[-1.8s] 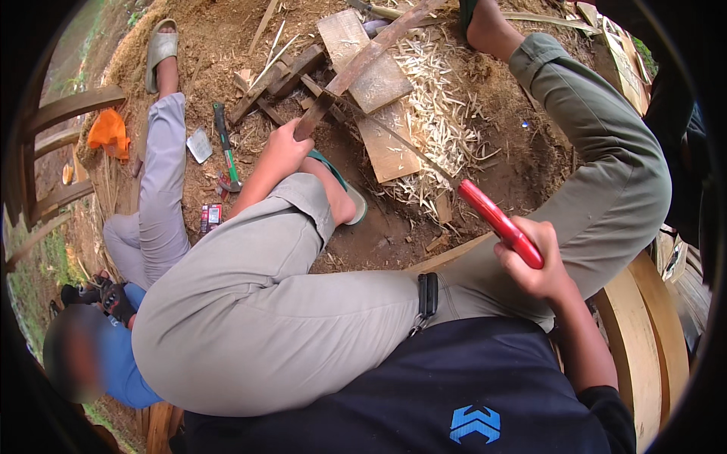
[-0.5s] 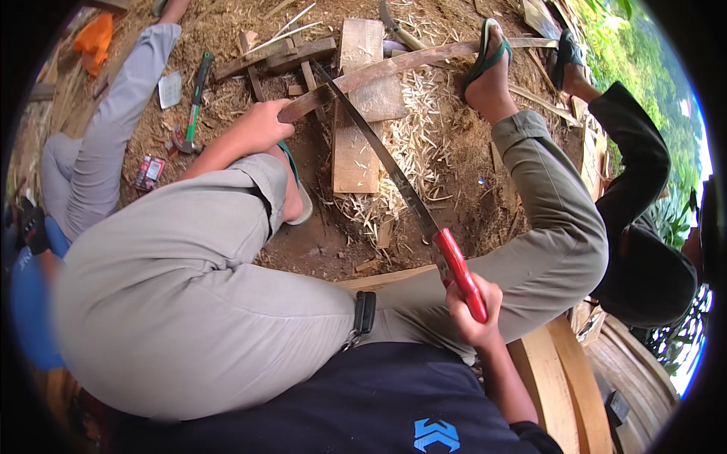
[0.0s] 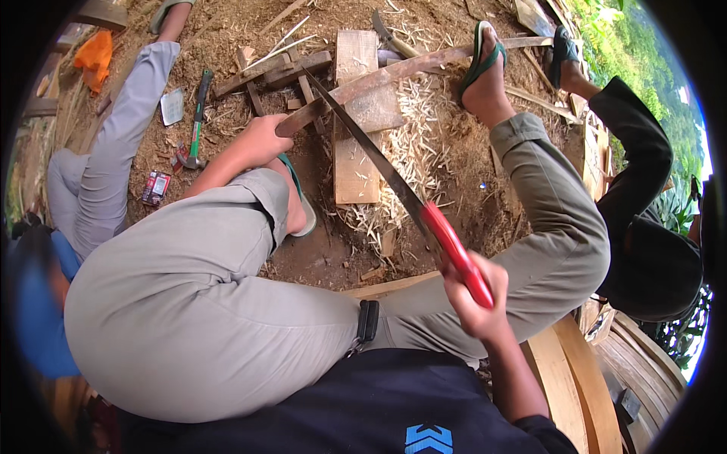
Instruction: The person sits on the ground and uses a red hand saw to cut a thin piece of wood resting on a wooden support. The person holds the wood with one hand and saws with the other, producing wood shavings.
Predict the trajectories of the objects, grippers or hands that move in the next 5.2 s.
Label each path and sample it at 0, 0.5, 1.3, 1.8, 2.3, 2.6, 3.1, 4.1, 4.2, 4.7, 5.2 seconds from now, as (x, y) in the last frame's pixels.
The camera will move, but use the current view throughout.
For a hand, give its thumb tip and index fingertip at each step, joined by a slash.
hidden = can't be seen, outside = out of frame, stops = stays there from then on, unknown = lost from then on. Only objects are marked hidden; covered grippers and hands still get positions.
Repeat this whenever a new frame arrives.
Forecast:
red-handled hand saw: (426, 213) (418, 185) (431, 233) (401, 199) (378, 181) (433, 215) (398, 164) (413, 200) (439, 222) (397, 182) (390, 149)
long thin wooden strip: (392, 72) (382, 74) (372, 77) (363, 78) (363, 78) (357, 83) (363, 82) (357, 84) (350, 87) (355, 86) (369, 80)
right hand: (439, 269)/(437, 262) (448, 258)/(449, 253) (445, 286)/(447, 282) (421, 266)/(427, 261) (410, 264)/(415, 258) (453, 284)/(456, 277) (426, 244)/(431, 241) (446, 277)/(447, 268) (463, 288)/(460, 277) (419, 254)/(427, 252) (419, 227)/(424, 229)

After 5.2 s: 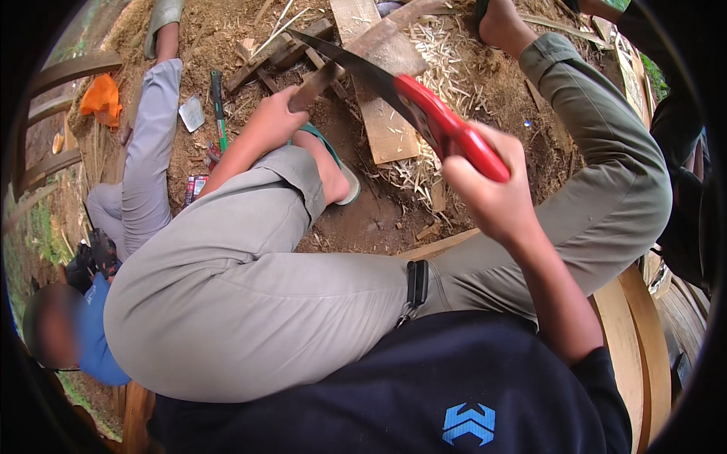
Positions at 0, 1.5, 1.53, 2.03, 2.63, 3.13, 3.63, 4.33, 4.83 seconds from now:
red-handled hand saw: (406, 93) hidden hidden outside outside outside outside hidden hidden
long thin wooden strip: (377, 34) (428, 8) stops
short pale wooden piece: hidden (109, 143) (97, 149) hidden (267, 10) (341, 44) (367, 28) (370, 30) (394, 16)
left hand: (307, 115)/(302, 94) (111, 125)/(103, 119) (88, 135)/(80, 129) unknown
right hand: (456, 173)/(464, 175) (684, 222)/(686, 230) unknown

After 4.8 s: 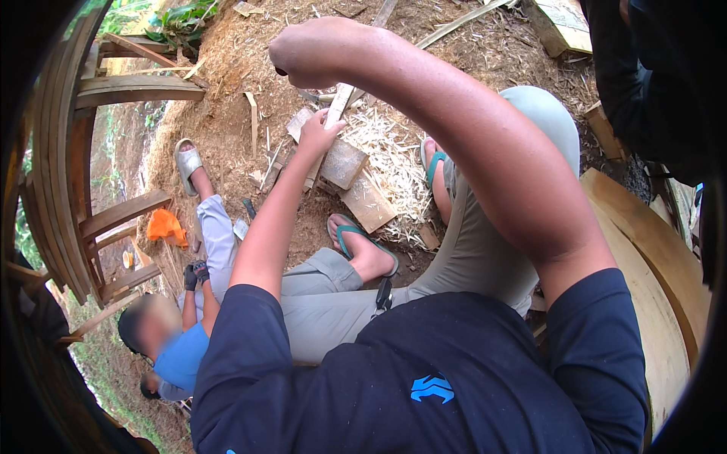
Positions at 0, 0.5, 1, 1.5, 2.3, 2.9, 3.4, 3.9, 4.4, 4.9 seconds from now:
red-handled hand saw: hidden hidden hidden (302, 84) (296, 83) (291, 64) (286, 69) (290, 61) (288, 62) (299, 79)
long thin wooden strip: (358, 95) (358, 95) (358, 95) (358, 95) (358, 95) (358, 95) (358, 95) (358, 95) (346, 85) (347, 108)
short pale wooden piece: (333, 119) (330, 129) (332, 132) (332, 132) (329, 126) (346, 101) (339, 102) (342, 96) (323, 129) (316, 191)
left hand: (345, 122)/(330, 111) (338, 128)/(329, 127) (297, 174)/(303, 175) (305, 173)/(313, 173) (321, 147)/(294, 138) (357, 118)/(338, 109) (342, 116)/(330, 114) (345, 115)/(332, 112) (327, 149)/(314, 141) (319, 208)/(307, 201)
right hand: (308, 66)/(309, 71) (300, 68)/(295, 71) (305, 76)/(299, 78) (315, 90)/(326, 75) (296, 88)/(323, 80) (320, 65)/(320, 69) (318, 74)/(319, 76) (289, 66)/(322, 62) (302, 70)/(314, 65) (309, 88)/(323, 78)

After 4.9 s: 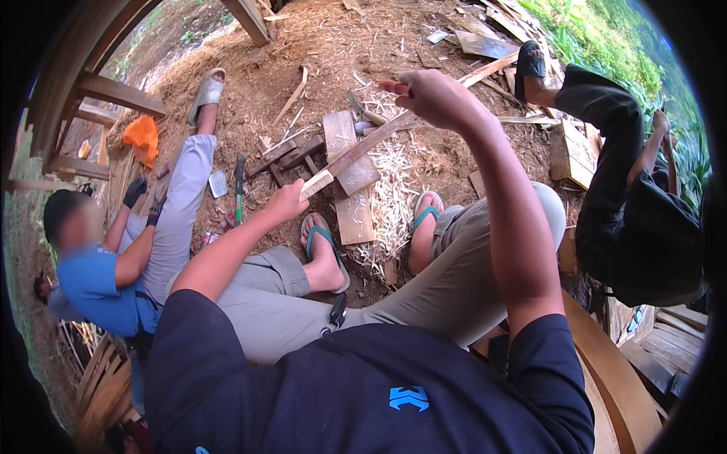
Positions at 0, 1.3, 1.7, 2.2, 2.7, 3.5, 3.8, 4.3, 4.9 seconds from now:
long thin wooden strip: (384, 133) (347, 159) (346, 164) (346, 164) (346, 164) (346, 164) (346, 164) (346, 164) (352, 160)
short pale wooden piece: (312, 186) (287, 190) (272, 181) (280, 197) (285, 197) (285, 193) stops
left hand: (306, 202)/(299, 190) (290, 193)/(288, 189) (275, 167)/(274, 168) (284, 188)/(282, 183) (287, 187)/(284, 182) (288, 181)/(285, 175) (289, 182)/(287, 176) (290, 182)/(287, 176) (296, 192)/(289, 180)
right hand: (397, 98)/(409, 99) (397, 110)/(407, 103) (400, 109)/(405, 105) (399, 112)/(395, 105) (403, 112)/(407, 105) (402, 112)/(393, 103) (400, 112)/(390, 101) (401, 112)/(403, 108) (403, 110)/(406, 104)

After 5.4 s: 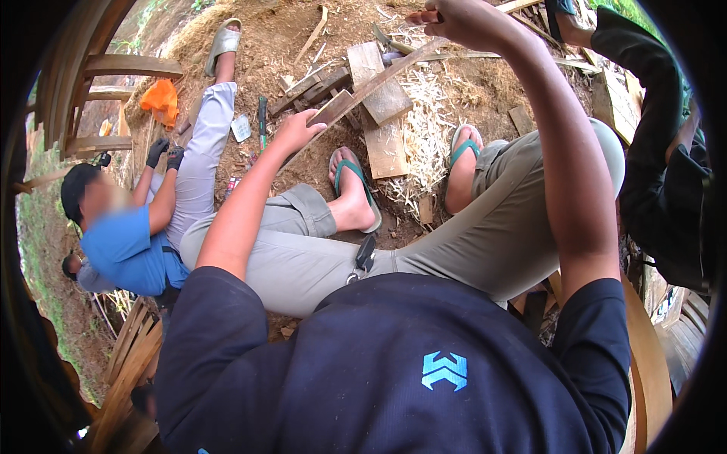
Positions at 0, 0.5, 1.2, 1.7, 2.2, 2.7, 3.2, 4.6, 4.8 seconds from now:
red-handled hand saw: (421, 17) (424, 18) (400, 138) (406, 148) (407, 147) (402, 131) (404, 138) (385, 125) (398, 135)
long thin wooden strip: (382, 77) (367, 86) (391, 73) (390, 73) (389, 70) (376, 76) (358, 90) (366, 79) (358, 82)
short pale wooden piece: (320, 119) (324, 122) (337, 107) (342, 102) (339, 112) (334, 114) (306, 124) (292, 155) (292, 155)
left hand: (324, 126)/(315, 109) (329, 132)/(322, 116) (335, 125)/(327, 110) (340, 127)/(330, 109) (337, 132)/(328, 112) (333, 130)/(324, 109) (303, 133)/(298, 128) (338, 129)/(339, 122) (337, 131)/(338, 125)
right hand: (431, 28)/(427, 19) (432, 27)/(447, 26) (429, 156)/(433, 170) (441, 175)/(441, 182) (433, 180)/(439, 182) (431, 163)/(435, 164) (435, 175)/(437, 174) (415, 158)/(417, 161) (427, 166)/(427, 170)

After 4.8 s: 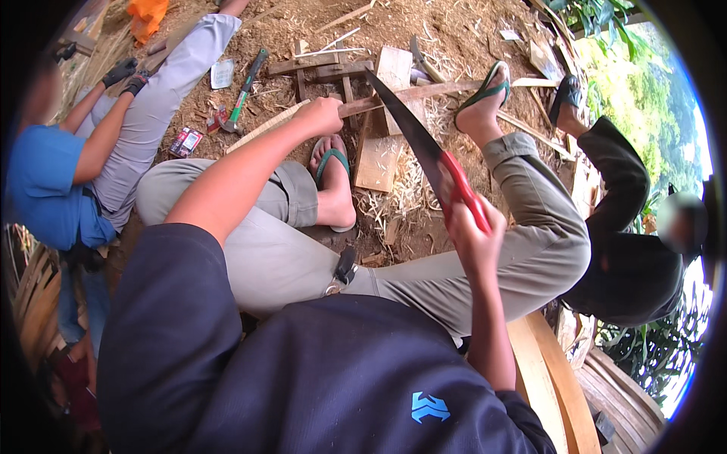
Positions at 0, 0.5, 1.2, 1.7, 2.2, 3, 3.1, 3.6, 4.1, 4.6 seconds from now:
red-handled hand saw: (438, 165) (431, 149) (451, 162) (433, 152) (444, 184) (440, 167) (428, 154) (452, 187) (438, 162) (439, 149)
long thin wooden strip: (417, 92) (417, 93) (414, 94) (421, 93) (437, 93) (436, 96) (438, 95) (430, 94) (446, 91) (436, 86)
right hand: (457, 205)/(453, 208) (459, 197)/(454, 202) (479, 197)/(473, 203) (458, 203)/(455, 204) (457, 224)/(455, 224) (456, 217)/(454, 217) (446, 209)/(447, 212) (466, 233)/(463, 232) (458, 216)/(456, 213) (464, 201)/(464, 202)

